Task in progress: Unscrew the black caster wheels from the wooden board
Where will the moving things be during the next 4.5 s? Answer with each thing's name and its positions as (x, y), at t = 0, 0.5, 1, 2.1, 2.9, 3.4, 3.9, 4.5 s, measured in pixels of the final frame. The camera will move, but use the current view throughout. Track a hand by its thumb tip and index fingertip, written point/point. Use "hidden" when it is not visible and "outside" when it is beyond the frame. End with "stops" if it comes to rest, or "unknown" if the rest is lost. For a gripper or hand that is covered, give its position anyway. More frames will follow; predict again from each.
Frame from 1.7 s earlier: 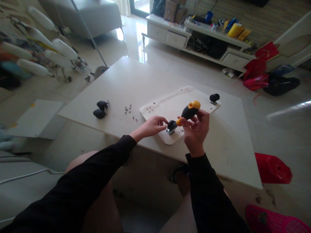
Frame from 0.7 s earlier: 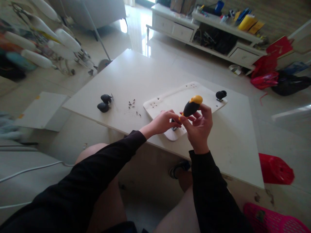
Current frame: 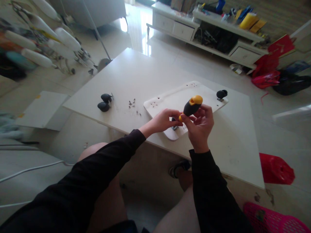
black and yellow screwdriver: (190, 109) (190, 110) (189, 109) (192, 110) (197, 112) (193, 110) (192, 110) (188, 110)
left hand: (184, 125)/(185, 122) (184, 125)/(181, 125) (183, 126)/(181, 124) (183, 127)/(183, 127) (182, 127)/(182, 125) (183, 126)/(180, 125) (182, 126)/(180, 125) (180, 127)/(176, 127)

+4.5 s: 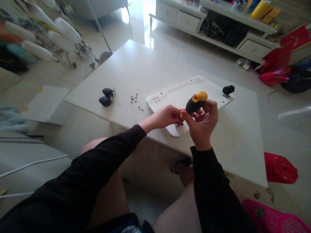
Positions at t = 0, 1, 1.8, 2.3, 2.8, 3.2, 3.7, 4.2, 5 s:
black and yellow screwdriver: (194, 105) (190, 104) (189, 103) (190, 102) (189, 102) (189, 103) (207, 98) (220, 97) (218, 96)
black caster wheel: (178, 124) (178, 123) (178, 122) (178, 122) (178, 122) (177, 123) (179, 119) stops
left hand: (184, 123)/(180, 123) (185, 124)/(183, 123) (183, 122)/(183, 122) (184, 122)/(184, 122) (184, 123)/(184, 122) (185, 123)/(184, 122) (180, 124)/(185, 122) (174, 125)/(175, 128) (176, 125)/(176, 128)
right hand: (180, 113)/(197, 102) (178, 114)/(189, 99) (183, 113)/(194, 100) (185, 112)/(194, 101) (184, 112)/(192, 100) (180, 113)/(194, 100) (201, 107)/(213, 99) (213, 104)/(224, 98) (212, 104)/(221, 98)

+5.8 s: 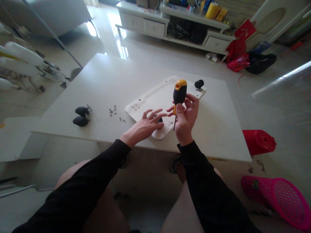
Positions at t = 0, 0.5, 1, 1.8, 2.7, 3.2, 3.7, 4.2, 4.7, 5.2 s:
black and yellow screwdriver: (179, 95) (179, 95) (179, 95) (177, 96) (177, 97) (177, 96) (179, 97) (178, 98) (179, 101) (163, 111)
small dark screw: hidden hidden hidden hidden hidden hidden hidden (114, 107) (151, 122) hidden
left hand: (157, 128)/(159, 129) (158, 127)/(161, 128) (157, 128)/(160, 129) (159, 128)/(160, 128) (160, 127)/(160, 128) (160, 128)/(161, 128) (115, 98)/(114, 99) (114, 109)/(114, 111) (151, 123)/(153, 125) (158, 118)/(162, 118)
right hand: (177, 104)/(184, 96) (177, 103)/(183, 96) (177, 104)/(183, 96) (174, 106)/(181, 97) (175, 105)/(182, 97) (175, 106)/(181, 97) (177, 106)/(184, 97) (174, 106)/(181, 97) (173, 109)/(180, 99) (157, 119)/(166, 106)

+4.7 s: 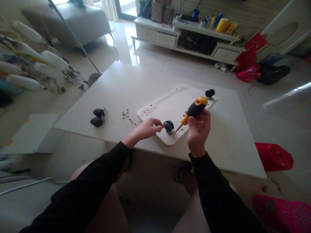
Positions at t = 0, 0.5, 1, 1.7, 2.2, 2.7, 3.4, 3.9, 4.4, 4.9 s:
black and yellow screwdriver: (195, 109) (178, 118) (175, 112) (173, 109) stops
black caster wheel: (169, 126) (170, 129) (170, 129) (170, 129) (166, 129) (166, 128) (164, 129) stops
left hand: (162, 129)/(164, 130) (169, 124)/(173, 124) (169, 125)/(175, 125) (165, 124)/(175, 123) (170, 125)/(174, 125) (171, 126)/(172, 125) (173, 126)/(171, 125) (173, 126)/(173, 124) (173, 126)/(171, 125) (173, 127)/(171, 126)
right hand: (189, 117)/(196, 108) (171, 125)/(181, 113) (169, 121)/(178, 109) (168, 117)/(173, 105) (169, 115)/(170, 108) (164, 118)/(175, 107) (163, 119)/(174, 109) stops

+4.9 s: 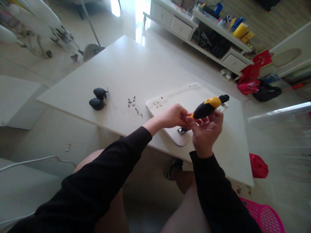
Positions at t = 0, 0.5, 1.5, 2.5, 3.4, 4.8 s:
black and yellow screwdriver: (203, 110) (202, 111) (199, 110) (200, 111) (213, 122) (212, 124)
left hand: (192, 129)/(189, 126) (190, 129)/(188, 127) (189, 130)/(185, 127) (187, 130)/(183, 128) (186, 128)/(185, 123) (175, 130)/(178, 129)
right hand: (185, 119)/(205, 109) (182, 120)/(203, 110) (182, 120)/(201, 110) (182, 121)/(201, 110) (191, 118)/(206, 110) (187, 123)/(205, 111)

